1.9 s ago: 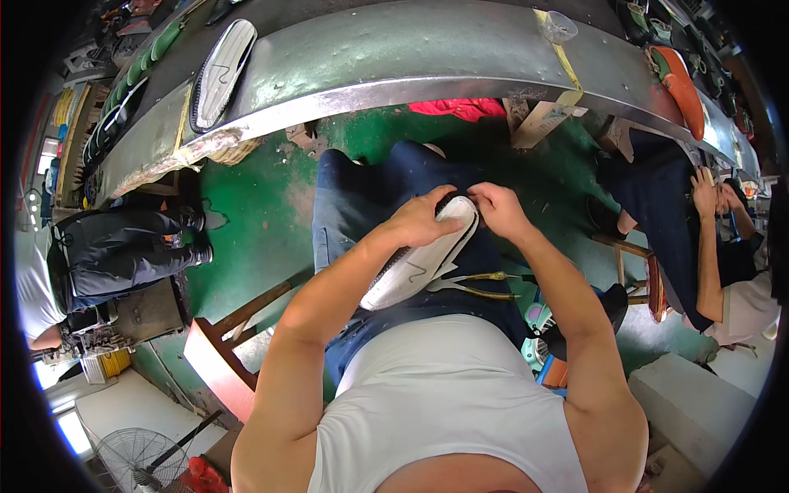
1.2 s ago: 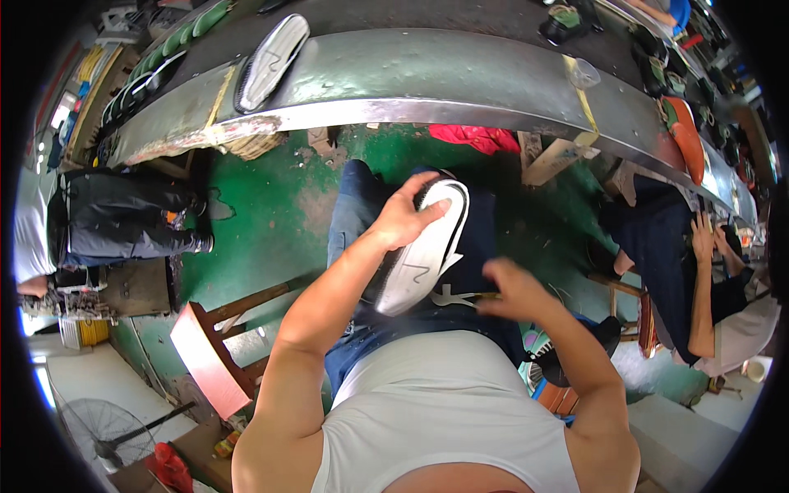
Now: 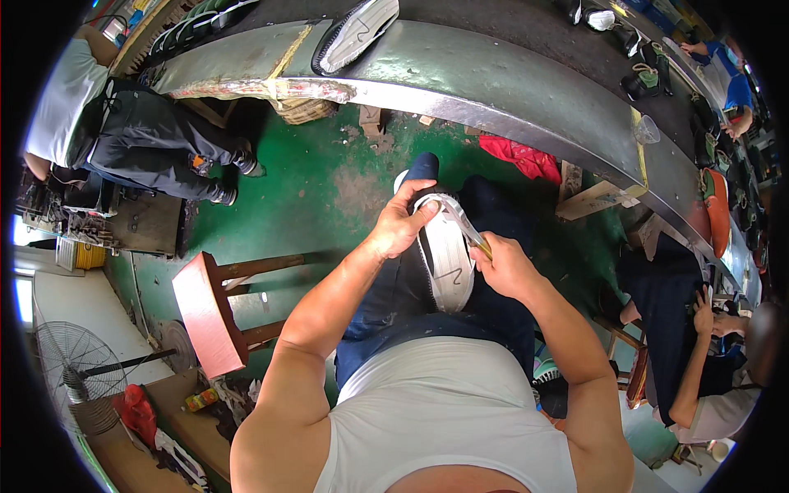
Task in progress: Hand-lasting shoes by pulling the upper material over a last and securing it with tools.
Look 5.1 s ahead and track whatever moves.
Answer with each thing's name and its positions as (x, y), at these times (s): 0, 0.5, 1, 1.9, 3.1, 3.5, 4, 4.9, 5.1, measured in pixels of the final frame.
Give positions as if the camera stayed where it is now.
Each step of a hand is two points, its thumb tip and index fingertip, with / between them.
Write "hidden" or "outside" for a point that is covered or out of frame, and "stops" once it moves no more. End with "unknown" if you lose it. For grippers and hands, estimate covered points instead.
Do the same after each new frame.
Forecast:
black shoe on green last, white insole marked 2: (444, 253) (447, 255) (443, 251) (488, 258) (482, 251) (482, 249) (482, 223) (467, 253) (468, 250)
metal lasting pliers with yellowish handles: (469, 230) (468, 231) (477, 212) (511, 292) (506, 241) (493, 262) (530, 275) (482, 261) (486, 260)
left hand: (437, 206)/(435, 185) (438, 203)/(438, 187) (428, 212)/(426, 188) (468, 293)/(460, 242) (481, 276)/(488, 237) (459, 301)/(450, 238) (513, 197)/(502, 173) (462, 222)/(462, 223) (473, 222)/(471, 219)
right hand: (473, 248)/(478, 246) (488, 257)/(495, 253) (468, 239)/(487, 239) (522, 312)/(522, 297) (511, 252)/(517, 250) (503, 277)/(507, 274) (521, 297)/(522, 286) (486, 280)/(491, 277) (481, 278)/(480, 286)

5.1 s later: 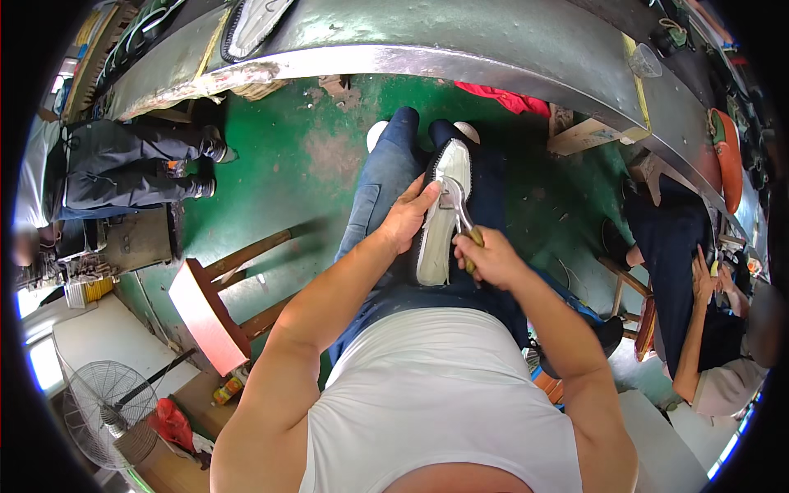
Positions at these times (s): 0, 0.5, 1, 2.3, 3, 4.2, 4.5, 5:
black shoe on green last, white insole marked 2: (440, 212) (443, 216) (445, 217) (450, 212) (425, 6) outside stops
black shoe on green last, white insole marked 2: (256, 25) (256, 25) (256, 25) (256, 25) (256, 25) (355, 146) (395, 221) (396, 226)
metal lasting pliers with yellowish handles: (464, 218) (498, 205) (472, 246) (497, 268) (493, 232) (494, 226) (465, 223) (451, 202)
left hand: (440, 182)/(441, 174) (454, 183)/(449, 180) (457, 193)/(453, 186) (440, 252)/(417, 206) (404, 28)/outside (341, 96)/(332, 75) (407, 181)/(400, 142) (402, 177)/(402, 149)
right hand: (458, 243)/(458, 250) (503, 218)/(496, 231) (486, 269)/(494, 261) (502, 278)/(503, 295) (501, 245)/(491, 256) (494, 243)/(485, 247) (467, 262)/(462, 243) (449, 230)/(450, 221)

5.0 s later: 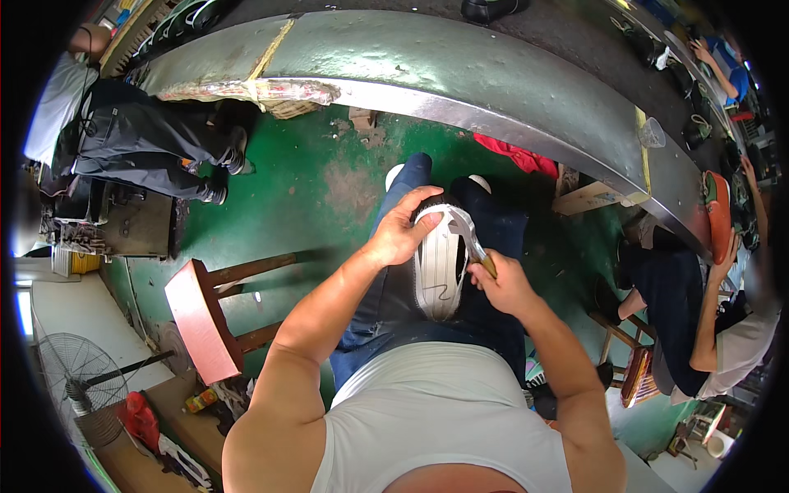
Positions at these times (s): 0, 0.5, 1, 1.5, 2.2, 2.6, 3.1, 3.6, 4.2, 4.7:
black shoe on green last, white insole marked 2: (439, 259) (436, 254) (439, 251) (467, 261) (479, 261) (469, 248) (469, 250) (467, 251) (474, 237) (460, 259)
metal lasting pliers with yellowish handles: (476, 246) (477, 247) (479, 219) (497, 273) (487, 284) (482, 282) (502, 252) (491, 235) (520, 267) (516, 267)
left hand: (438, 219)/(439, 193) (434, 209)/(432, 186) (422, 238)/(410, 225) (440, 275)/(454, 224) (460, 262)/(455, 243) (438, 234)/(441, 232) (463, 254)/(470, 223) (451, 265)/(439, 239) (441, 274)/(440, 217) (470, 195)/(469, 211)
right hand: (472, 271)/(472, 264) (483, 274)/(485, 268) (457, 251)/(475, 241) (482, 284)/(485, 268) (506, 306)/(509, 291) (487, 304)/(489, 286) (509, 273)/(511, 269) (496, 248)/(501, 247) (511, 285)/(506, 281) (515, 295)/(513, 281)

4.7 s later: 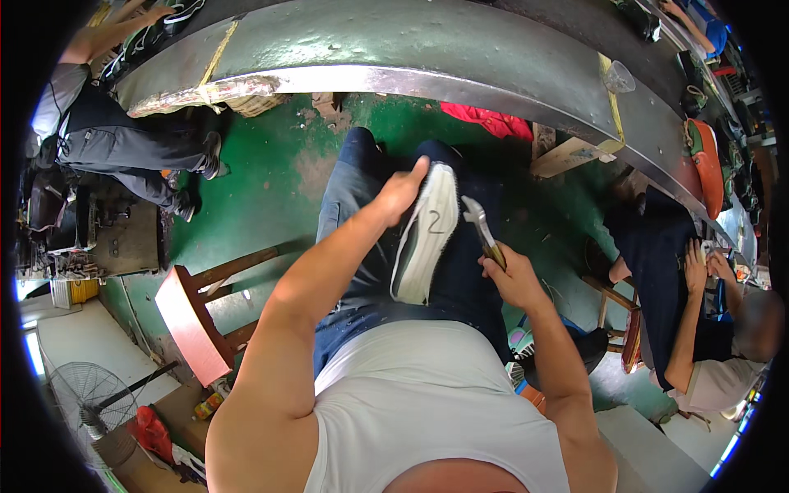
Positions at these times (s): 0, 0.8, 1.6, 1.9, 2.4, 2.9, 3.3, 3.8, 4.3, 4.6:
black shoe on green last, white insole marked 2: (425, 232) (429, 232) (439, 238) (436, 237) (438, 239) (437, 237) (447, 230) (441, 233) (440, 231) (424, 220)
metal lasting pliers with yellowish handles: (485, 234) (448, 239) (484, 198) (468, 211) (453, 259) (464, 277) (473, 295) (476, 235) (446, 277) (489, 279)
left hand: (428, 165)/(431, 182) (421, 200)/(421, 200) (454, 211)/(436, 202) (454, 216)/(427, 203) (453, 217)/(425, 208) (444, 240)/(427, 202) (441, 246)/(420, 199) (435, 263)/(412, 213) (430, 283)/(408, 226) (398, 259)/(403, 212)
right hand: (486, 264)/(484, 250) (447, 260)/(453, 257) (485, 218)/(486, 234) (478, 226)/(487, 237) (477, 276)/(476, 251) (478, 296)/(479, 285) (480, 315)/(484, 313) (478, 264)/(480, 273) (460, 287)/(468, 288) (489, 286)/(483, 300)

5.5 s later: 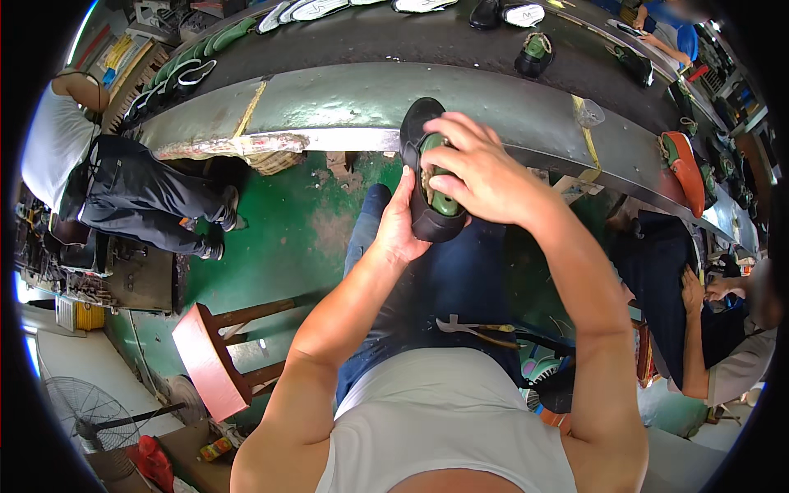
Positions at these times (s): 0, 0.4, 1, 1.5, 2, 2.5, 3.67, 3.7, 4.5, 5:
black shoe on green last, white insole marked 2: (430, 170) (432, 170) (433, 175) (431, 185) (450, 183) (553, 59) (595, 77) stops
black shoe on last, white insole marked LS: (318, 9) (318, 9) (318, 9) (318, 9) (318, 9) (318, 9) (318, 9) (318, 9) outside outside
left hand: (403, 166)/(439, 163) (398, 165)/(444, 162) (406, 179)/(450, 175) (452, 252)/(419, 187) (460, 249)/(439, 179) (428, 245)/(431, 234) (368, 48)/(370, 54) (359, 38)/(358, 45) outside/(324, 11) (363, 23)/(359, 30)
right hand: (442, 172)/(429, 145) (457, 205)/(459, 162) (487, 184)/(476, 180) (468, 229)/(465, 188) (459, 251)/(480, 182) (540, 54)/(543, 57) (520, 76)/(528, 68) (519, 77)/(526, 70) (521, 90)/(524, 79) (510, 82)/(515, 76)

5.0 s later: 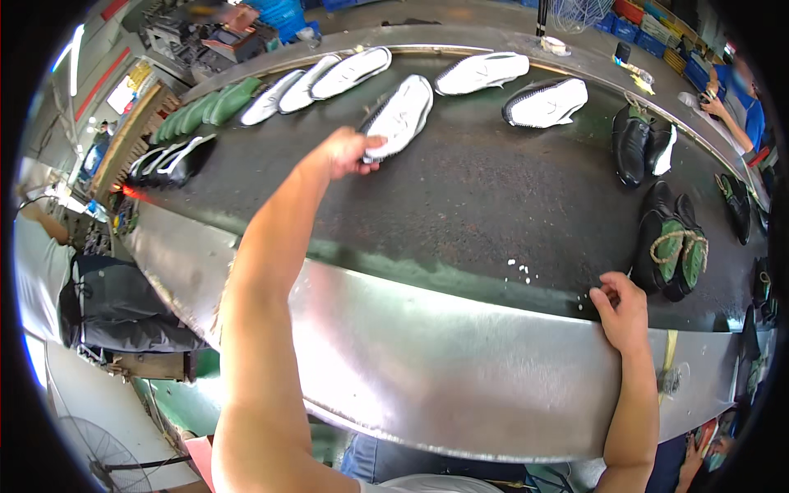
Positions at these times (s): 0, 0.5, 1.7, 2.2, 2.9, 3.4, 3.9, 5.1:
metal lasting pliers with yellowish handles: (481, 489) (481, 489) (490, 465) (472, 433) (486, 462) (498, 433) (500, 432) (480, 472)
black shoe on last, white insole marked LS: (397, 120) outside outside outside outside outside outside outside
left hand: (385, 137)/(380, 143) outside/(367, 447) (433, 488)/(436, 456) (428, 469)/(428, 448) (423, 486)/(426, 466) outside/(427, 486) (426, 486)/(437, 473) outside/(427, 470)
right hand: (595, 294)/(605, 280) (600, 307)/(614, 294) outside outside/(457, 492) outside outside (464, 487)/(475, 477) outside

